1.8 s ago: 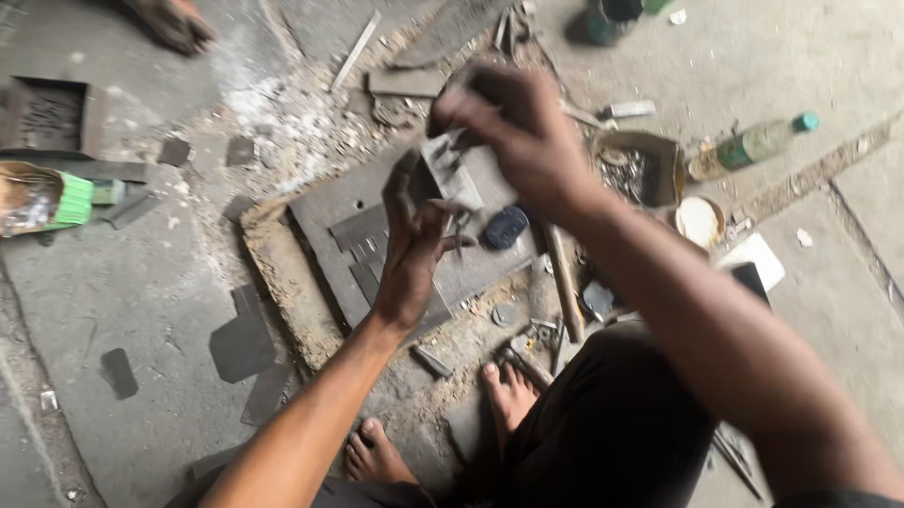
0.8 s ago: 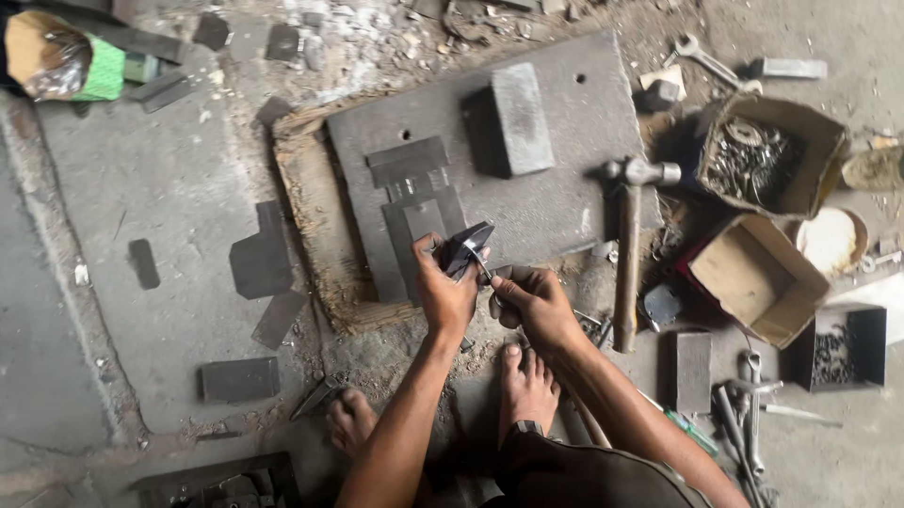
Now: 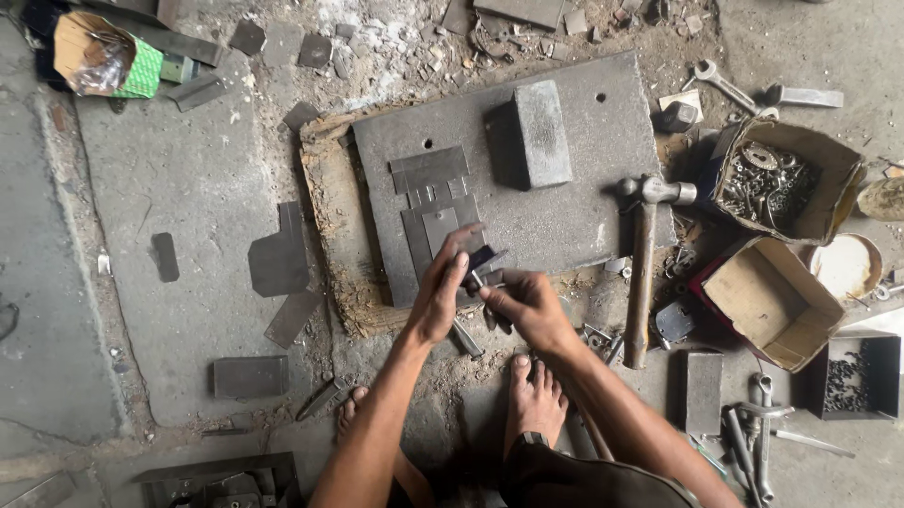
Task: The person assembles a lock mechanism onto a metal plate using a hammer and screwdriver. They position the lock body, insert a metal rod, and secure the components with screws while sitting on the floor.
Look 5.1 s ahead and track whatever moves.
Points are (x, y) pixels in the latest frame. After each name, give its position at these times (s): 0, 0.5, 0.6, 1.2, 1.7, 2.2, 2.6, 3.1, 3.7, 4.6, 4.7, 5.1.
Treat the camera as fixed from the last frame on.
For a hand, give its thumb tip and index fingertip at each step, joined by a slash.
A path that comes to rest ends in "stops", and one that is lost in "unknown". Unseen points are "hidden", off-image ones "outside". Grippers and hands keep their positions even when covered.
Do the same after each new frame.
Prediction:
dark blue lock body: (480, 264) (465, 273) (451, 268) (459, 268) (355, 244) (424, 204) (440, 207) (444, 199) (444, 199) hidden hidden hidden
rectangular metal plate with holes: (438, 212) (438, 212) (438, 212) (438, 212) (438, 212) (459, 244) (451, 249) (454, 247) (462, 237) (510, 271) (512, 274) (493, 211)
small metal key: (482, 284) (468, 296) (471, 295) (482, 293) (538, 291) hidden hidden hidden hidden hidden hidden hidden
left hand: (457, 257)/(477, 243) (444, 260)/(462, 265) (440, 271)/(457, 263) (453, 271)/(461, 260) (336, 230)/(351, 222) (446, 225)/(421, 182) (456, 236)/(442, 186) (453, 226)/(416, 178) (426, 249)/(422, 235) (455, 251)/(463, 224) (480, 270)/(481, 235) (480, 261)/(462, 218)
right hand: (484, 295)/(481, 302) (475, 307)/(489, 320) (474, 302)/(487, 318) (489, 282)/(488, 307) (541, 288)/(547, 277) (504, 305)/(500, 313) (495, 306)/(490, 306) (497, 305)/(494, 299) (513, 260)/(516, 234) (521, 317)/(519, 319) (530, 332)/(528, 335) (545, 310)/(597, 217)

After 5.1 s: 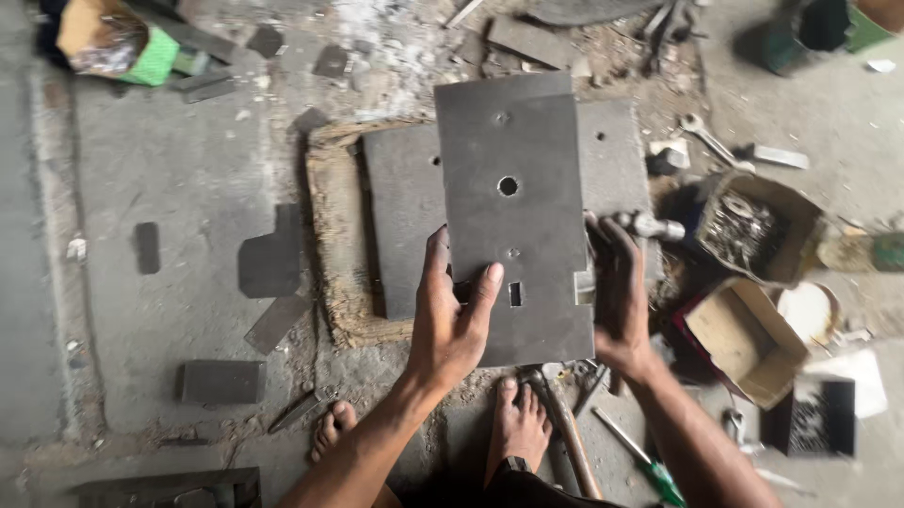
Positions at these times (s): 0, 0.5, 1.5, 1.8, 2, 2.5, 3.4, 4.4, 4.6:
rectangular metal plate with holes: (511, 222) (493, 208) (491, 203) (490, 203) (486, 200) (485, 197) (491, 231) (492, 286) (484, 278)
left hand: (497, 270)/(476, 230) (478, 266)/(452, 215) (474, 266)/(455, 218) (472, 265)/(451, 216) (470, 264)/(444, 213) (468, 261)/(445, 213) (462, 262)/(434, 213) (444, 277)/(457, 279) (435, 277)/(451, 277)
right hand: (548, 324)/(601, 236) (530, 318)/(530, 259) (525, 313)/(528, 258) (523, 312)/(526, 258) (521, 310)/(525, 255) (520, 313)/(530, 243) (521, 314)/(506, 306) (521, 246)/(538, 229) (520, 241)/(531, 226)

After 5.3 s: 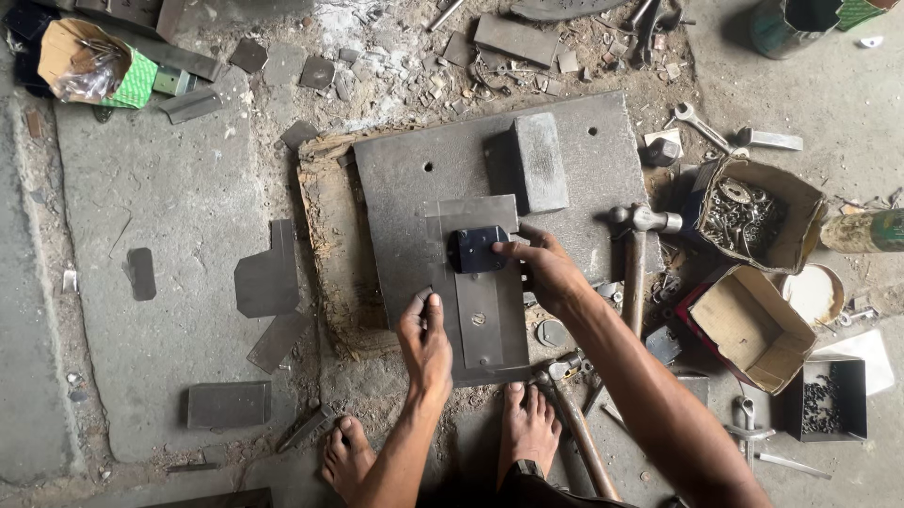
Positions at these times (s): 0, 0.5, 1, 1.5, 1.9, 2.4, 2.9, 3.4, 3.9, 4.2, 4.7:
dark blue lock body: (479, 250) (481, 249) (484, 250) (488, 249) (497, 248) (511, 248) (526, 248) (507, 230) (451, 264) stops
rectangular metal plate with holes: (476, 291) (478, 291) (482, 293) (484, 290) (523, 354) (538, 333) (513, 255) (494, 271) (471, 284) (456, 298) (454, 298)
left hand: (434, 296)/(449, 296) (436, 296)/(453, 300) (439, 299)/(457, 301) (441, 297)/(459, 300) (353, 277)/(370, 255) (360, 274)/(375, 256) (368, 273)/(384, 261) (441, 294)/(455, 289) (436, 315)/(449, 313) (428, 332)/(439, 328) (426, 330)/(435, 326)
right hand: (498, 249)/(514, 229) (502, 242)/(507, 233) (490, 255)/(492, 236) (492, 251)/(494, 239) (535, 381)/(530, 374) (546, 448)/(522, 432) (526, 274)/(556, 240) (508, 234)/(513, 227) (509, 294)/(515, 282) (497, 336)/(491, 334) (491, 337)/(485, 335)

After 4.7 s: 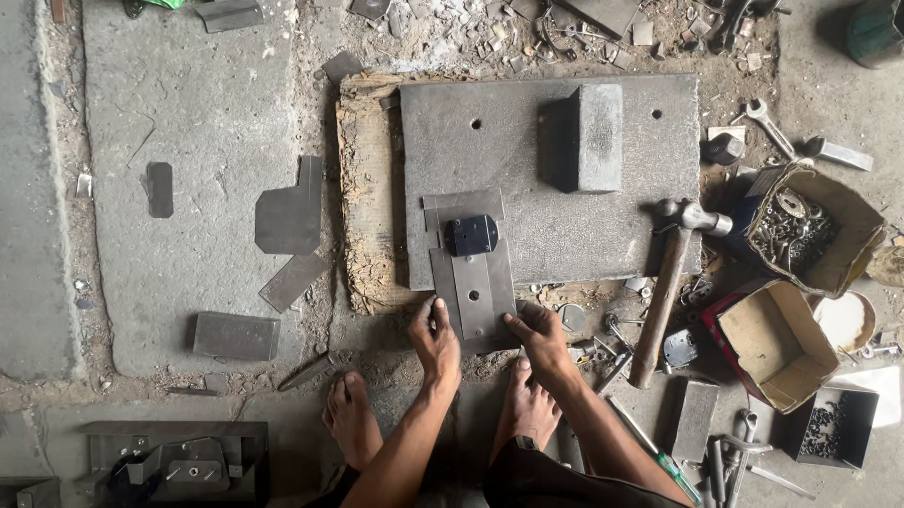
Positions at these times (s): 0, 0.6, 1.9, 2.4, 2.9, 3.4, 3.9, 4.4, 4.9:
dark blue lock body: (472, 234) (472, 234) (472, 234) (472, 234) (472, 234) (448, 245) stops
thin marking stick: hidden hidden (848, 359) (732, 322) (609, 283) (480, 242) stops
left hand: (439, 300)/(447, 298) (400, 294)/(406, 288) (497, 372)/(521, 368) (418, 303)/(414, 299) (379, 281)/(362, 262) (443, 266)/(382, 247) (451, 259)/(380, 245) stops
right hand: (505, 317)/(498, 314) (528, 318)/(525, 306) (859, 370)/(862, 362) outside (835, 340)/(839, 330) (495, 238)/(496, 238) (486, 241)/(488, 240) stops

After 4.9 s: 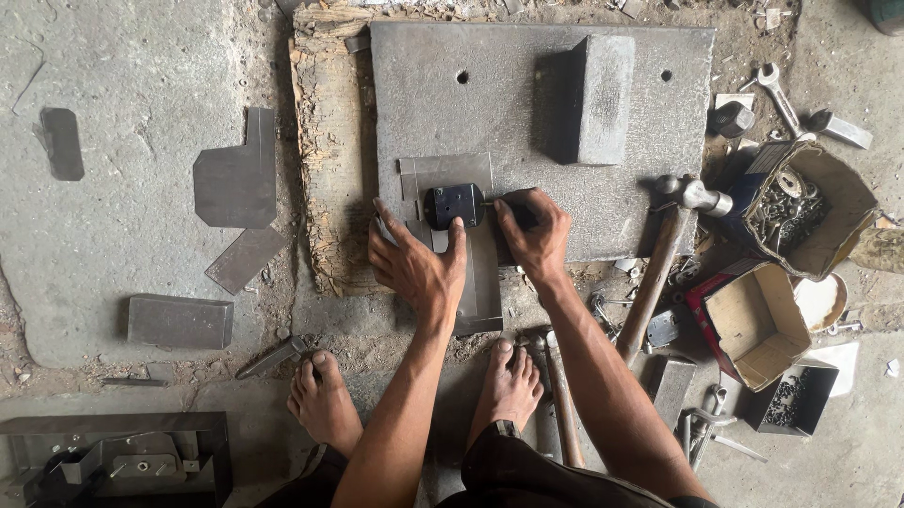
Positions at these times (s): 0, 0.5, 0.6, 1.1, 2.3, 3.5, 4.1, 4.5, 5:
dark blue lock body: (455, 206) (455, 206) (455, 206) (455, 207) (454, 203) (435, 203) (432, 199) (433, 199) (443, 201)
thin marking stick: (489, 202) (489, 202) (489, 201) (490, 203) (487, 201) (425, 202) (423, 200) (424, 203) (442, 202)
right hand: (499, 204)/(503, 201) (500, 204)/(504, 202) (500, 204)/(503, 203) (502, 204)/(503, 203) (501, 199)/(504, 198) (435, 202)/(435, 190) (431, 202)/(433, 189) (431, 205)/(432, 195) (456, 205)/(457, 198)

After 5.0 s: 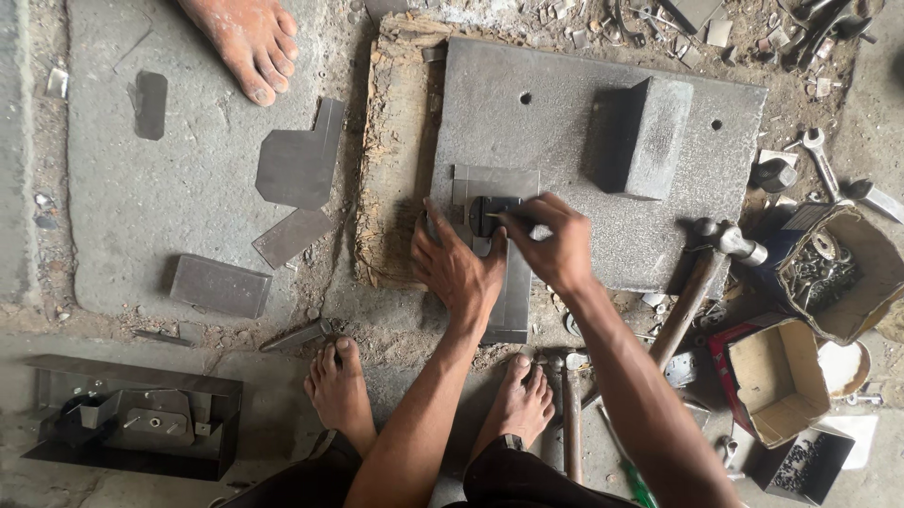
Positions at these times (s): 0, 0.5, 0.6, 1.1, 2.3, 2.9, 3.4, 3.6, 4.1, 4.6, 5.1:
dark blue lock body: (493, 216) (501, 213) (490, 212) (481, 215) (507, 219) (498, 81) (502, 94) stops
thin marking stick: (496, 216) (525, 225) (498, 219) (477, 214) hidden hidden (858, 436) hidden hidden hidden hidden
short steel punch: hidden hidden hidden hidden hidden hidden hidden hidden (527, 338) (527, 338) (491, 356)
left hand: (504, 234)/(423, 202) (506, 229)/(420, 199) (503, 226)/(417, 200) (495, 225)/(418, 200) (517, 250)/(492, 182) (510, 114)/(503, 45) (429, 325)/(427, 314) (423, 314)/(413, 306) (470, 294)/(464, 293) (446, 342)/(478, 328) (421, 332)/(430, 325)
right hand: (508, 220)/(510, 214) (537, 229)/(540, 225) (511, 222)/(513, 214) (485, 218)/(490, 206) (638, 274)/(640, 278) (739, 356)/(739, 347) (855, 433)/(865, 437) (862, 423)/(884, 425) (647, 362)/(662, 352) (566, 390)/(580, 371) (604, 413)/(611, 414)

